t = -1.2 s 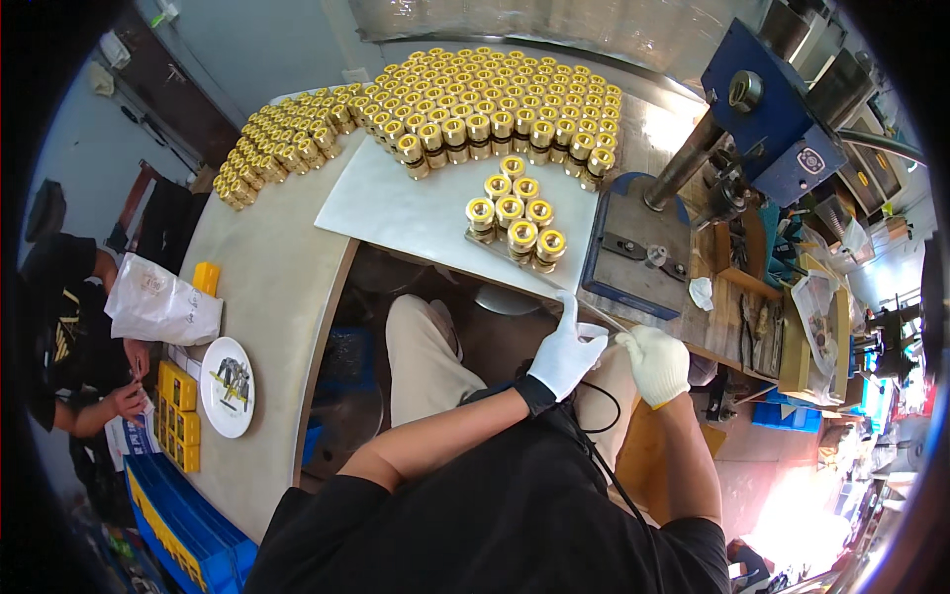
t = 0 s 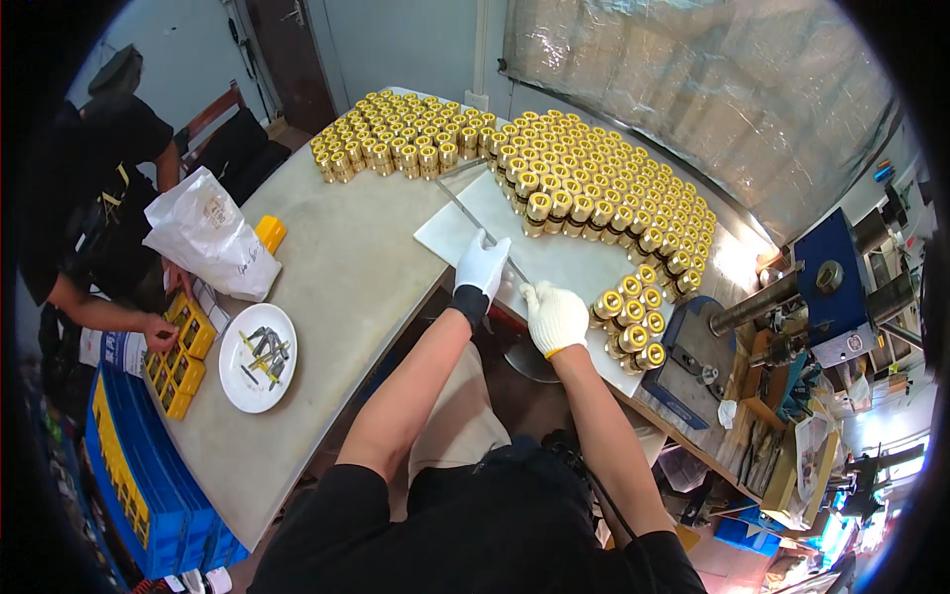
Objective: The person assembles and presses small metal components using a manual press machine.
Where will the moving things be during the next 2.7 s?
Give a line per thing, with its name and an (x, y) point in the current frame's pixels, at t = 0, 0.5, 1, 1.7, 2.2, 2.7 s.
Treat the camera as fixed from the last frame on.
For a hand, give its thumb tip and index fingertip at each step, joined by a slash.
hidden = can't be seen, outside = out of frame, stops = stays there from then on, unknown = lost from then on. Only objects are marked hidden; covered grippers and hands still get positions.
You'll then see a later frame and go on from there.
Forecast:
long flat metal bar: (484, 232) (491, 233) (498, 237) (521, 288) (561, 331) (561, 325)
batch of brass fittings: (531, 189) (531, 189) (528, 194) (539, 224) (575, 262) (587, 260)
left hand: (508, 241)/(480, 231) (518, 247)/(497, 235) (527, 257)/(505, 243) (559, 329)/(526, 300) (600, 381)/(571, 344) (588, 381)/(561, 344)
right hand: (524, 288)/(535, 300) (523, 290)/(536, 305) (525, 297)/(535, 312) (562, 365)/(568, 377) (602, 407)/(605, 418) (589, 414)/(590, 420)

